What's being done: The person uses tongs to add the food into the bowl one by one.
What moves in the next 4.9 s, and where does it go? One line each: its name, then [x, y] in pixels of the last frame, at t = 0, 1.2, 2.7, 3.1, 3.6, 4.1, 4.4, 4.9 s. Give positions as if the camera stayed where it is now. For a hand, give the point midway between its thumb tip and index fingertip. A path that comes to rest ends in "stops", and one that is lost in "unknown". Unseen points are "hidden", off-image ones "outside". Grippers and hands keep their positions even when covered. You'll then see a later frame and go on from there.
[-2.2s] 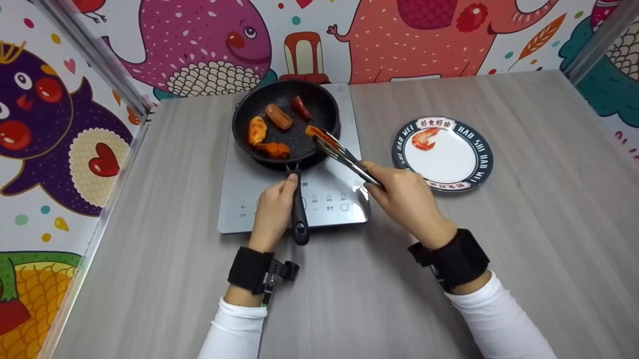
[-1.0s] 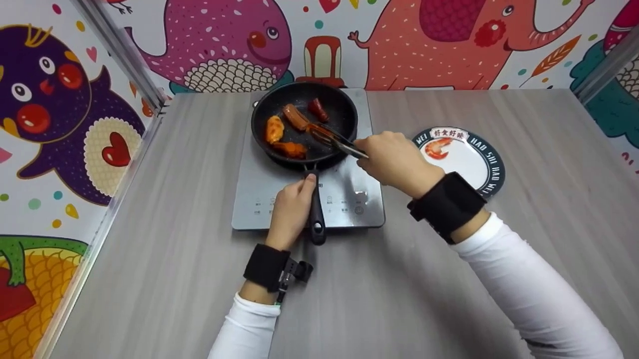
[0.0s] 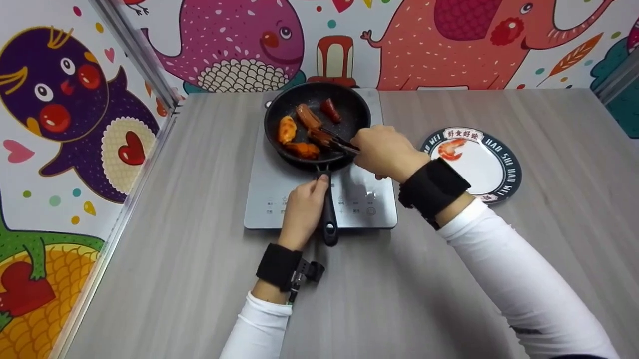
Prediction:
metal tongs with black grips: [342, 146] [353, 146] [380, 167] [384, 172] [398, 165] [437, 154] [467, 154] [474, 165]
right hand: [361, 164] [371, 167] [389, 184] [394, 190] [409, 182] [451, 177] [477, 176] [487, 183]

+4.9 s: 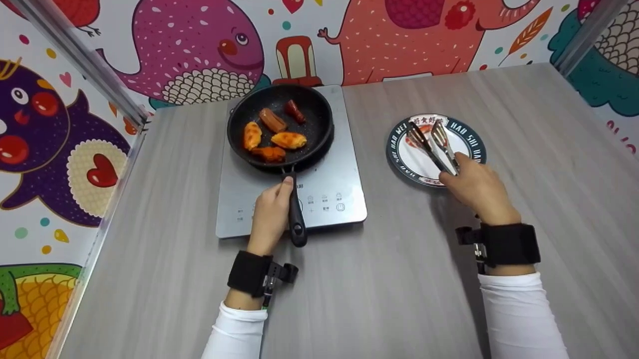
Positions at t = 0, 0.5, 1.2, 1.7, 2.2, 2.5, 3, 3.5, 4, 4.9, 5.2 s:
metal tongs with black grips: [436, 151] [432, 153] [434, 152] [435, 145] [429, 136] [421, 131] [377, 139] [341, 147] [337, 146] [326, 138] [319, 135]
red and white shrimp: [422, 135] [422, 135] [425, 134] [427, 127] [420, 113] [411, 107] [360, 111] [322, 121] [318, 121] [310, 120] [307, 119]
right hand: [450, 166] [436, 173] [440, 167] [445, 161] [437, 153] [428, 149] [388, 159] [356, 167] [349, 164] [344, 157] [340, 154]

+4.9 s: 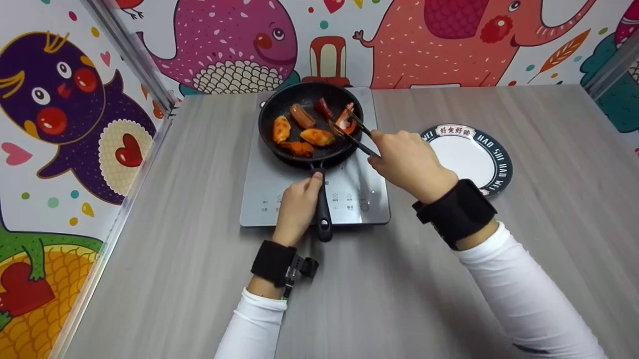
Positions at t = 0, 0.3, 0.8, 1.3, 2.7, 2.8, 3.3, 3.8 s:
metal tongs with black grips: [360, 138] [353, 134] [346, 134] [346, 134] [367, 143] [375, 147] [411, 168] [414, 193]
red and white shrimp: [345, 119] [342, 118] [337, 121] [337, 122] [334, 129] stops
right hand: [376, 158] [372, 154] [363, 153] [361, 155] [379, 161] [386, 161] [422, 188] [424, 208]

